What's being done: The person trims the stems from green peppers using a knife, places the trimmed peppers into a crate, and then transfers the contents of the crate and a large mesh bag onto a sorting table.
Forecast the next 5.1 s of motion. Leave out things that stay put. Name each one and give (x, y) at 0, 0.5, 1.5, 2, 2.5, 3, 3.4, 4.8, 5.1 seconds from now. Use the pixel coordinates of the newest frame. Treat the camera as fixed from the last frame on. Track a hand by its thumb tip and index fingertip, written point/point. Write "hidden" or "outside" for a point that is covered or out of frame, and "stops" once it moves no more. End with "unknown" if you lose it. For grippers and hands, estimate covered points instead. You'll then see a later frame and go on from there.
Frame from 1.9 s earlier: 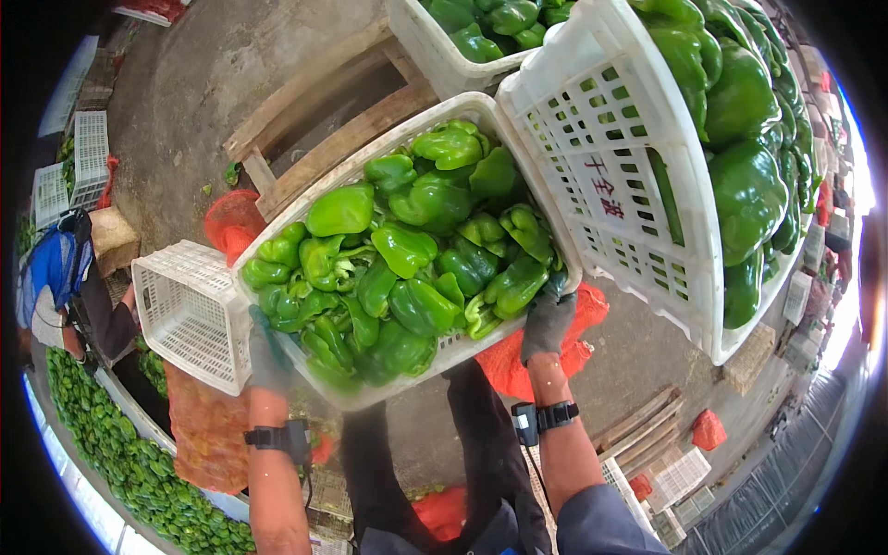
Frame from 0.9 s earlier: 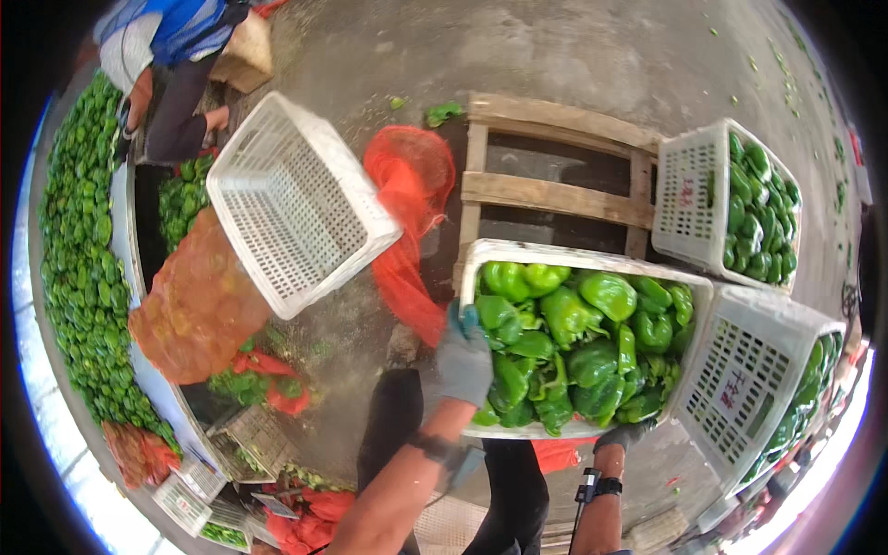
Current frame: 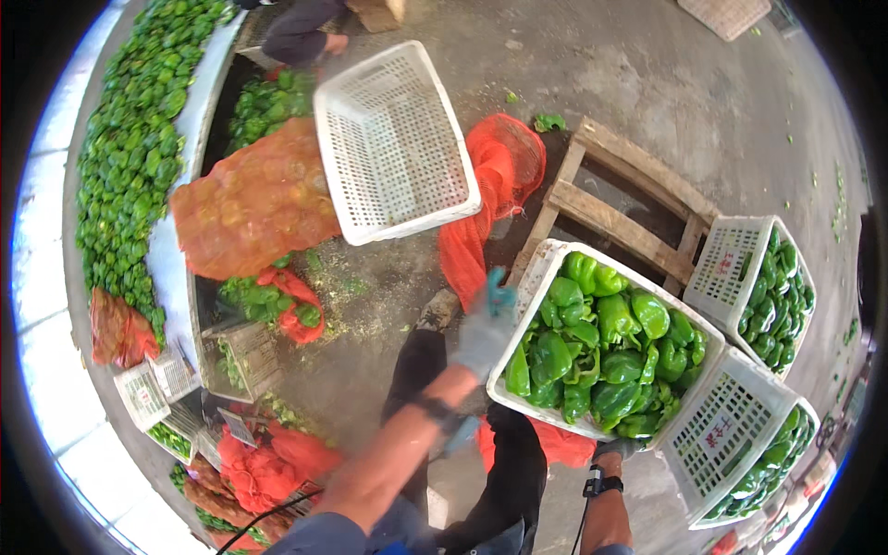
empty beige plastic crate: (372, 540) (372, 540) (372, 540) (372, 540) (360, 535) (283, 499) (309, 453) (285, 419) (276, 428)
left hand: (509, 302)/(499, 277) (369, 479)/(366, 470) outside (411, 553)/outside (381, 545)/(382, 544) (310, 544)/(307, 533) (355, 526)/(344, 512) (265, 444)/(271, 438) (259, 433)/(270, 428)
right hand: (642, 438)/(627, 423) (631, 451)/(609, 459) (604, 422)/(606, 434) (527, 417)/(540, 421) (470, 427)/(489, 422) (406, 420)/(431, 418) (470, 413)/(486, 395) (351, 278)/(363, 268) (215, 248)/(222, 239)

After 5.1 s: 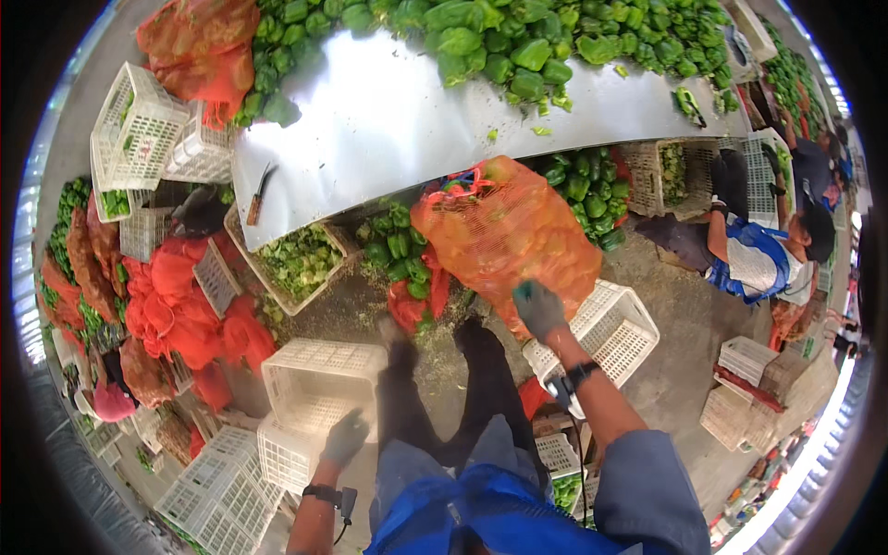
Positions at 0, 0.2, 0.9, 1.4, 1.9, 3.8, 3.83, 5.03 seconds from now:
large orange mesh bag of peppers: (506, 239) (506, 239) (523, 237) (520, 243) (514, 244) (487, 302) (484, 301) (434, 286)
left hand: (363, 424)/(357, 412) (372, 402)/(365, 383) (462, 237)/(453, 210) (442, 230)/(442, 224) (427, 233)/(434, 227) (418, 363)/(425, 360) (415, 372)/(421, 369) (323, 258)/(332, 263)
right hand: (517, 293)/(523, 291) (474, 223)/(480, 210) (470, 256)/(473, 242) (458, 253)/(454, 240) (448, 236)/(450, 232) (426, 371)/(429, 367) (425, 378)/(427, 374) (529, 349)/(521, 358)

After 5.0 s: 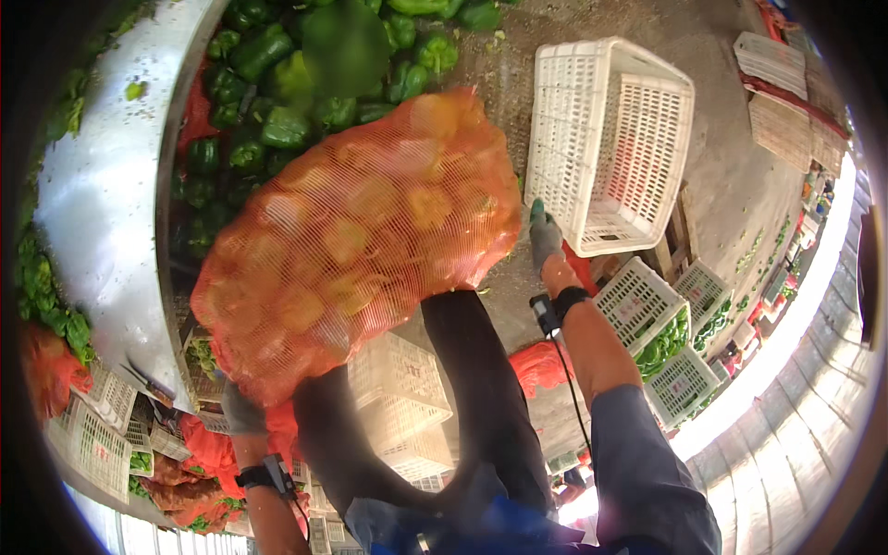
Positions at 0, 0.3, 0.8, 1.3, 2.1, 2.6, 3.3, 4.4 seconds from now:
large orange mesh bag of peppers: (358, 239) (374, 227) (358, 232) (357, 241) (367, 285) (199, 451) (106, 282) (49, 225)
left hand: (232, 371)/(244, 361) (233, 346)/(246, 330) (206, 356)/(221, 339) (243, 374)/(247, 362) (255, 432)/(269, 425) unknown
right hand: (533, 201)/(533, 213) (537, 158)/(510, 171) (556, 211)/(540, 211) (545, 214)/(534, 217) (569, 222)/(574, 215) (626, 295)/(620, 270) (347, 216)/(326, 200) unknown

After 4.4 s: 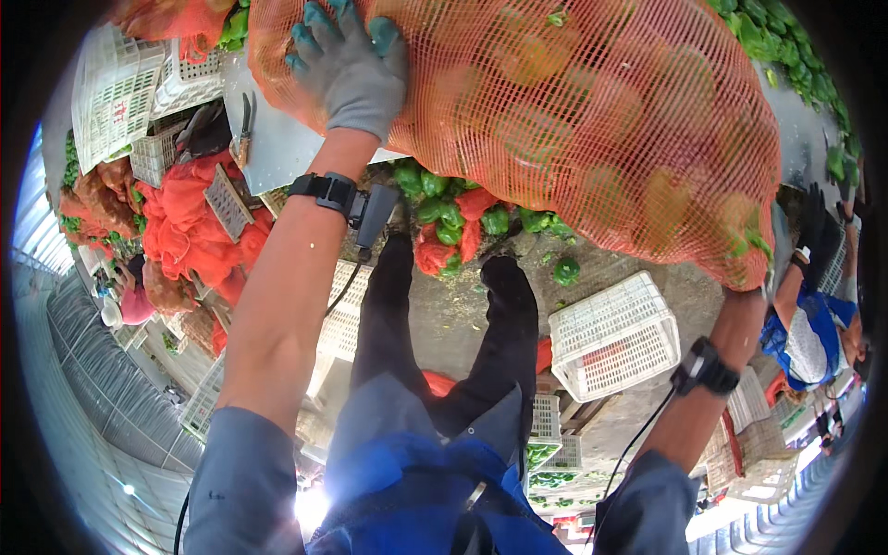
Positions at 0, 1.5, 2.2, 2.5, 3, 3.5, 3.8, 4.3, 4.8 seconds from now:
large orange mesh bag of peppers: (541, 111) (434, 32) (310, 100) (344, 86) (326, 48) (336, 52) (296, 77) (299, 101) (307, 101)
curved knife with wooden handle: (246, 130) (242, 85) (274, 59) outside outside outside outside (242, 23) outside
left hand: (391, 26)/outside (247, 107)/(256, 93) (244, 77)/(255, 45) (266, 42)/(269, 31) (301, 73)/(302, 70) (297, 21)/(295, 21) (293, 53)/(293, 47) (301, 66)/(292, 65) (311, 83)/(309, 83)
right hand: (760, 217)/(759, 208) outside (281, 13)/(298, 6) outside outside/(390, 0) outside/(399, 2) (364, 1)/outside (239, 31)/(249, 11) outside

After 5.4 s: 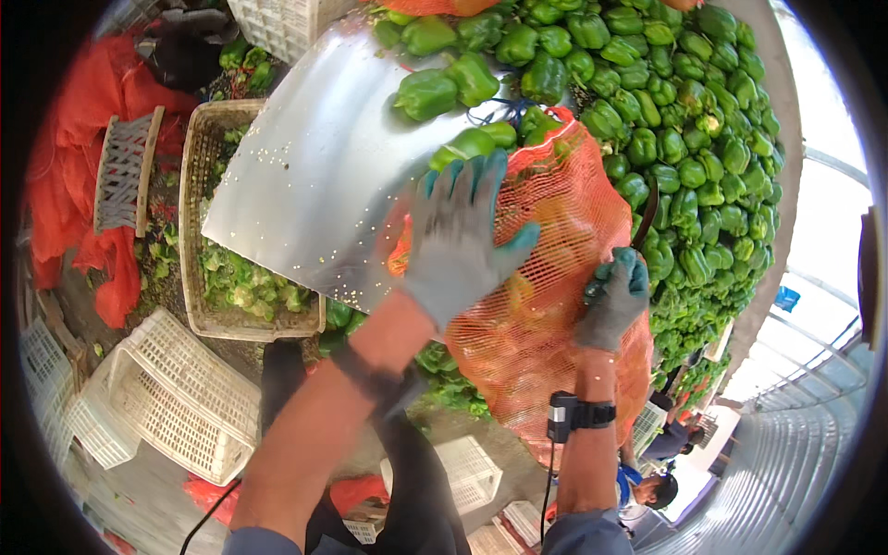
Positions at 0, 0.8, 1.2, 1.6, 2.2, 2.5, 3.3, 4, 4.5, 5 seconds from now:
large orange mesh bag of peppers: (534, 284) (562, 306) (562, 306) (581, 294) (539, 321) (529, 321) (502, 336) (497, 330) (438, 294) (633, 469)
curved knife with wooden handle: (638, 233) (460, 303) (268, 226) (265, 182) stops
left hand: (525, 224)/(496, 158) (474, 364)/(465, 330) (290, 251)/(292, 265) (242, 196)/(215, 182) (459, 437)/(454, 427) (513, 480)/(507, 474) (418, 508)/(419, 500) (413, 495)/(405, 486) (339, 494)/(333, 491) outside
right hand: (627, 253)/(619, 258) (476, 346)/(489, 318) (541, 342)/(576, 316) (533, 322)/(578, 295) (605, 423)/(601, 420) (544, 442)/(532, 436) (559, 395)/(547, 391) (510, 455)/(504, 434) (446, 484)/(452, 460) (611, 511)/(600, 492)

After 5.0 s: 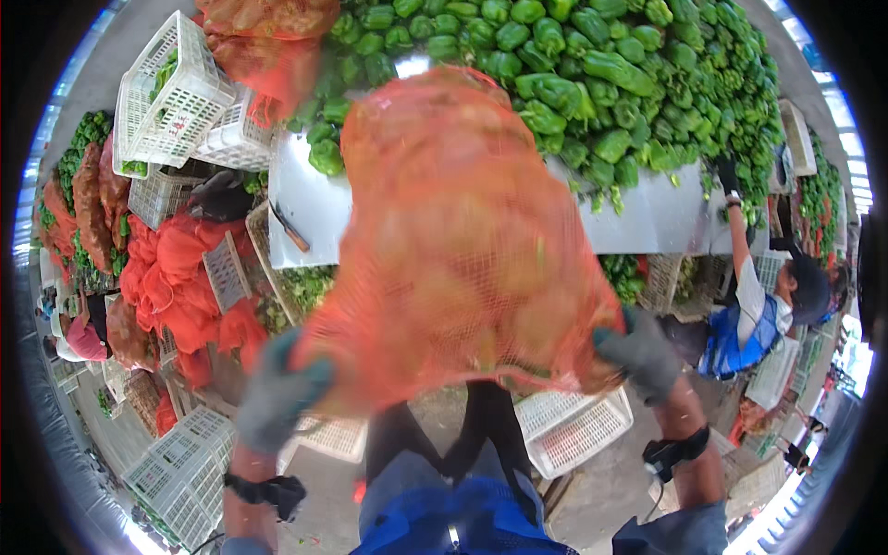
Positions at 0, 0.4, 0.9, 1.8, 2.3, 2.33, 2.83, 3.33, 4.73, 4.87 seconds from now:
large orange mesh bag of peppers: (451, 250) (429, 263) (441, 264) (397, 124) (443, 261) (444, 266) (442, 282) (459, 276) (434, 97) (435, 92)
left hand: (334, 384)/(331, 361) (350, 436)/(364, 423) (400, 455)/(401, 439) (189, 359)/(196, 309) (342, 401)/(362, 388) (351, 406)/(370, 392) (390, 431)/(401, 414) (420, 409)/(427, 410) (392, 164)/(393, 155) (413, 176)/(403, 158)
right hand: (588, 347)/(580, 328) (514, 411)/(512, 396) (489, 408)/(484, 401) (701, 207)/(674, 142) (611, 312)/(589, 278) (606, 312)/(583, 280) (554, 367)/(531, 354) (525, 398)/(523, 391) (477, 108)/(474, 113) (480, 106)/(474, 108)

